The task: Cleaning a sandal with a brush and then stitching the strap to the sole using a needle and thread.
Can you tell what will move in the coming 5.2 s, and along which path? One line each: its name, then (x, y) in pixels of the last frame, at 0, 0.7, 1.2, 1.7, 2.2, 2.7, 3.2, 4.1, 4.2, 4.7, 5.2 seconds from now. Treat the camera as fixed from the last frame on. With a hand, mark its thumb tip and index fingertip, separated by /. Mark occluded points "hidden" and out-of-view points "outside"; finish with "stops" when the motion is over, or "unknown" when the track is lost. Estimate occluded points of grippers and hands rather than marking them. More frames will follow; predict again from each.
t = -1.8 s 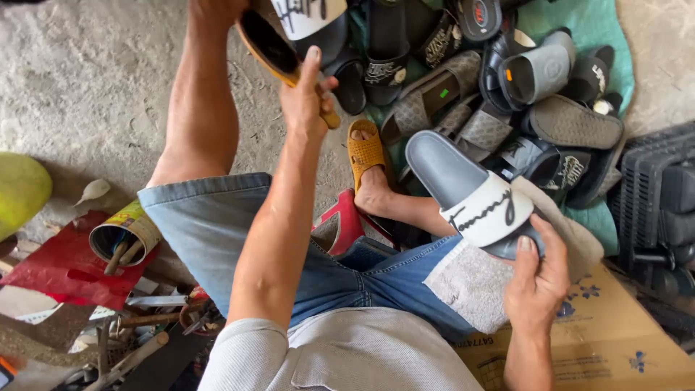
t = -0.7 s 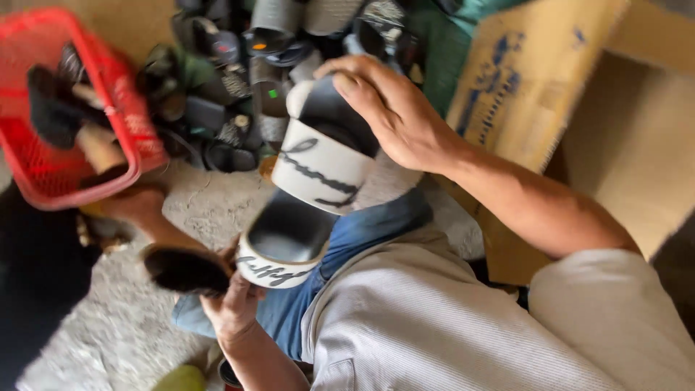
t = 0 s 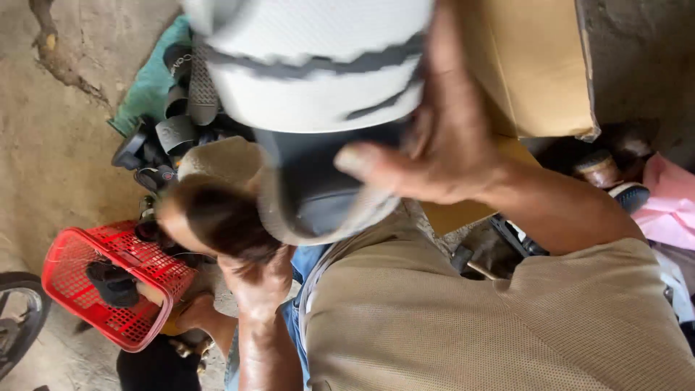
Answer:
wooden shoe brush: (217, 223) (32, 362) (72, 331) (102, 337) (133, 329) (129, 325) (139, 335) (137, 338) (138, 337) (160, 324) (202, 325)
white-strap Tommy slide sandal: (315, 65) (295, 70) (309, 84) (327, 77) (322, 98) (342, 35) (336, 71) (379, 63) (381, 63) (398, 37) hidden
white-strap Hilfiger slide sandal: (331, 195) (329, 115) (331, 137) (331, 145) (331, 152) hidden hidden (395, 109) (397, 109) (415, 91) hidden
left hand: (288, 236)/(268, 214) (87, 332)/(68, 316) (117, 305)/(101, 296) (144, 311)/(127, 305) (166, 308)/(150, 301) (165, 302)/(146, 298) (172, 311)/(155, 306) (167, 313)/(151, 310) (167, 314)/(153, 311) (185, 305)/(177, 300) (214, 310)/(214, 305)
right hand: (351, 162)/outside (320, 86)/(316, 70) (318, 107)/(332, 80) (326, 114)/(338, 87) (331, 125)/(343, 97) (362, 57)/(359, 11) (356, 67)/(352, 56) (395, 79)/(410, 65) (400, 78)/(411, 73) (406, 63)/(425, 44) outside

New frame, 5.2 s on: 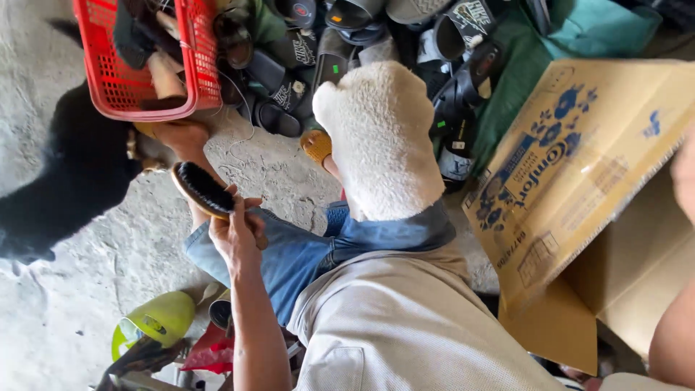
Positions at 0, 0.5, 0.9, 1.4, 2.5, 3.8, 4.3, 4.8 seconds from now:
wooden shoe brush: (208, 195) (199, 275) (204, 270) (209, 270) (315, 124) (300, 111) (259, 76) (290, 126)
grey-strap LV slide sandal: (353, 9) (353, 9) (353, 9) outside (134, 125) outside (174, 130) (152, 119)
left hand: (235, 197)/(232, 189) (217, 270)/(221, 276) (221, 265)/(226, 273) (221, 266)/(221, 271) (322, 162)/(305, 134) (312, 153)/(282, 123) (299, 142)/(293, 119) (291, 145)/(277, 117)
right hand: (684, 97)/(661, 86) (448, 79)/(463, 70) (386, 50)/(392, 38) (360, 12)/(379, 1) (359, 111)/(353, 98) (340, 115)/(337, 52) (340, 101)/(324, 93) (328, 107)/(319, 75)

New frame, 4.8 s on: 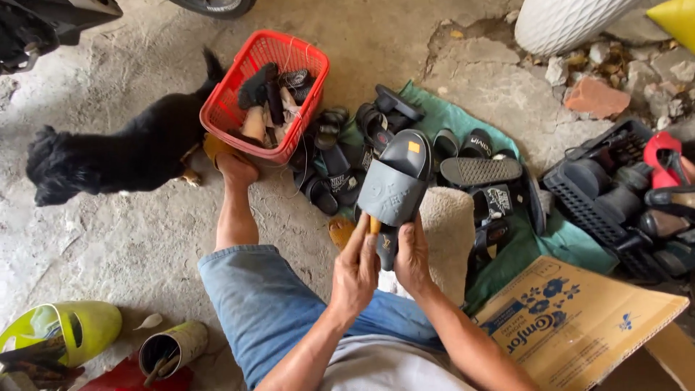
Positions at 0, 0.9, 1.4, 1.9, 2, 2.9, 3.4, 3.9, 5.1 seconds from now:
wooden shoe brush: (376, 222) (381, 164) (412, 233) (402, 231) (396, 232) (399, 243) (336, 190) (325, 207) (358, 183)
grey-strap LV slide sandal: (393, 193) (380, 198) (434, 165) (459, 167) (445, 164) (432, 201) (451, 250) (431, 241) (458, 263)
left hand: (368, 234)/(369, 209) (377, 222)/(384, 229) (397, 254)/(400, 225) (393, 260)/(393, 234) (386, 256)/(387, 229) (359, 272)/(373, 245) (327, 230)/(321, 201) (322, 249)/(318, 221) (338, 219)/(341, 193)
right hand: (403, 225)/(404, 200) (397, 218)/(383, 215) (441, 199)/(428, 198) (449, 205)/(445, 194) (443, 199)/(432, 195) (450, 225)/(433, 238) (462, 264)/(426, 259) (452, 276)/(427, 258) (511, 297)/(511, 266)

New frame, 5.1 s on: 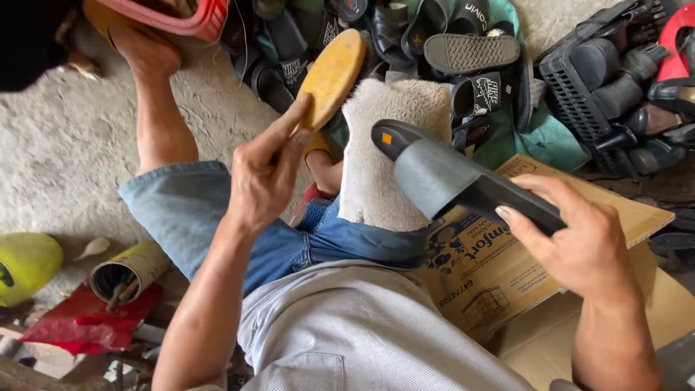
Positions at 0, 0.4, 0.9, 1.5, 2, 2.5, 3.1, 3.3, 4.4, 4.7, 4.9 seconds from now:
wooden shoe brush: (329, 84) (372, 113) (382, 115) (348, 122) (283, 104) (250, 116) (232, 125) (227, 143) (263, 147) (252, 137) (262, 137)
grey-strap LV slide sandal: (456, 182) (453, 162) (451, 158) (442, 159) (419, 172) (426, 174) (422, 172) (415, 188) (371, 218) (360, 226) (360, 232)
left hand: (305, 139)/(306, 101) (351, 172)/(371, 142) (362, 181)/(382, 155) (325, 168)/(326, 137) (316, 166)/(313, 154) (309, 179)/(295, 152) (297, 196)/(276, 131) (295, 207)/(276, 137) (284, 192)/(282, 184) (282, 180)/(292, 183) (289, 183)/(297, 190)
right hand: (513, 215)/(518, 183) (511, 203)/(518, 174) (511, 200)/(515, 171) (507, 199)/(505, 173) (487, 201)/(476, 211) (492, 204)/(477, 219) (487, 190)/(477, 223) (484, 193)/(483, 229) (465, 216)/(440, 215) (443, 225)/(408, 224) (430, 245)/(389, 207)

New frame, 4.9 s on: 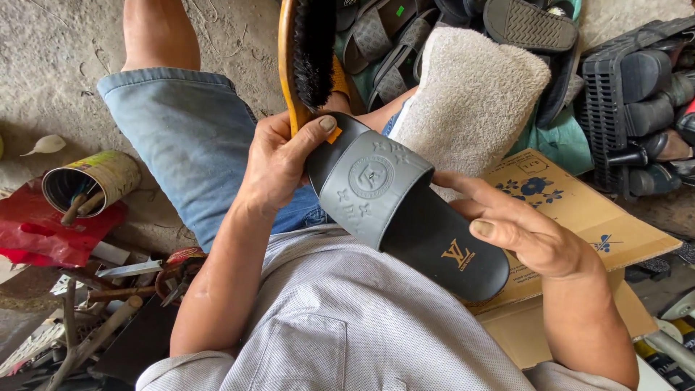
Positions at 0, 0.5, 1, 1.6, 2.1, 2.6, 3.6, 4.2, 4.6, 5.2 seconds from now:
wooden shoe brush: (306, 56) (315, 69) (323, 77) outside (85, 199) (75, 185) (112, 52) outside outside outside
grey-strap LV slide sandal: (400, 202) (398, 180) (395, 189) (143, 79) (103, 132) (97, 109) (285, 52) outside outside outside
left hand: (327, 125)/(330, 136) (330, 131)/(336, 123) (339, 144)/(341, 128) (71, 169)/(82, 169) (118, 180)/(123, 184) (114, 170)/(121, 167) (196, 110)/(198, 117) (45, 59)/(53, 60) outside outside
right hand: (482, 233)/(436, 181) (452, 216)/(430, 191) (443, 219)/(424, 184) (476, 124)/(480, 90) (461, 102)/(472, 62) (443, 83)/(454, 42) (418, 87)/(419, 75) (422, 109)/(419, 100) (411, 120)/(407, 115) (403, 108)/(397, 109)

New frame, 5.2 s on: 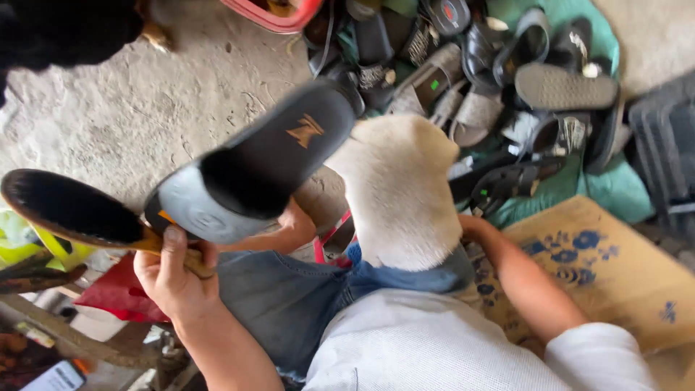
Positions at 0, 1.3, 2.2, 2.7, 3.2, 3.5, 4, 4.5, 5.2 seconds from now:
wooden shoe brush: (81, 214) (186, 238) (196, 260) (196, 260) (195, 261) (194, 264) (197, 270) (198, 273) (201, 275)
grey-strap LV slide sandal: (250, 174) (318, 234) (321, 248) (316, 259) (314, 262) (316, 268) (310, 273) (291, 279) (288, 279)
left hand: (173, 237)/(173, 231) (237, 264)/(230, 246) (221, 274)/(245, 257) (217, 275)/(246, 255) (215, 277)/(245, 257) (220, 281)/(232, 250) (230, 290)/(229, 250) (233, 290)/(228, 254) (231, 292)/(225, 255)
right hand: (424, 190)/(419, 189) (410, 206)/(387, 187) (433, 215)/(391, 220) (434, 259)/(403, 230) (427, 268)/(403, 236) (418, 278)/(406, 225) (398, 267)/(374, 255) (344, 274)/(302, 288) (331, 265)/(287, 285)

